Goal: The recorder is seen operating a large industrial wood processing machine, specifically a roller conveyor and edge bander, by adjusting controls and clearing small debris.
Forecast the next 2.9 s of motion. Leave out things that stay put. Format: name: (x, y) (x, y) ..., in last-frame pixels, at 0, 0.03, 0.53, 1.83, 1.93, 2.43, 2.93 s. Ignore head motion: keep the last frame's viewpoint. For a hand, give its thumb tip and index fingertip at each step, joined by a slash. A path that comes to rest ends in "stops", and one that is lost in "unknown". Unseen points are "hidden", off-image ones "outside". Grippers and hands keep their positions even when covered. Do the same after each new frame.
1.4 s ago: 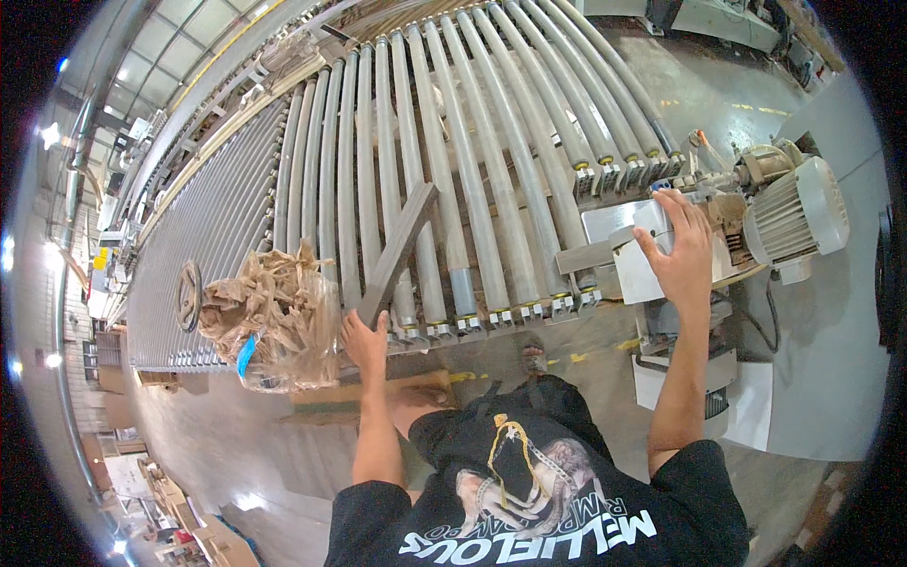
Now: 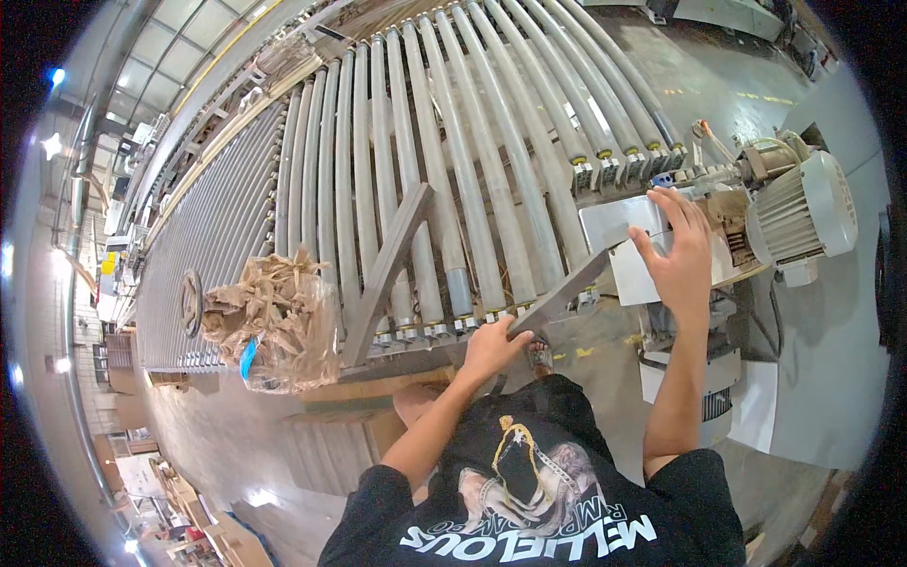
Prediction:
grey-brown wooden strip: (557, 296) (556, 297) (434, 265) (401, 260) (399, 260) (396, 256) (388, 271)
left hand: (530, 336)/(513, 323) (526, 338)/(509, 327) (419, 353)/(408, 353) (380, 339)/(361, 336) (381, 333)/(353, 326) (384, 326)/(354, 316) (549, 284)/(529, 252)

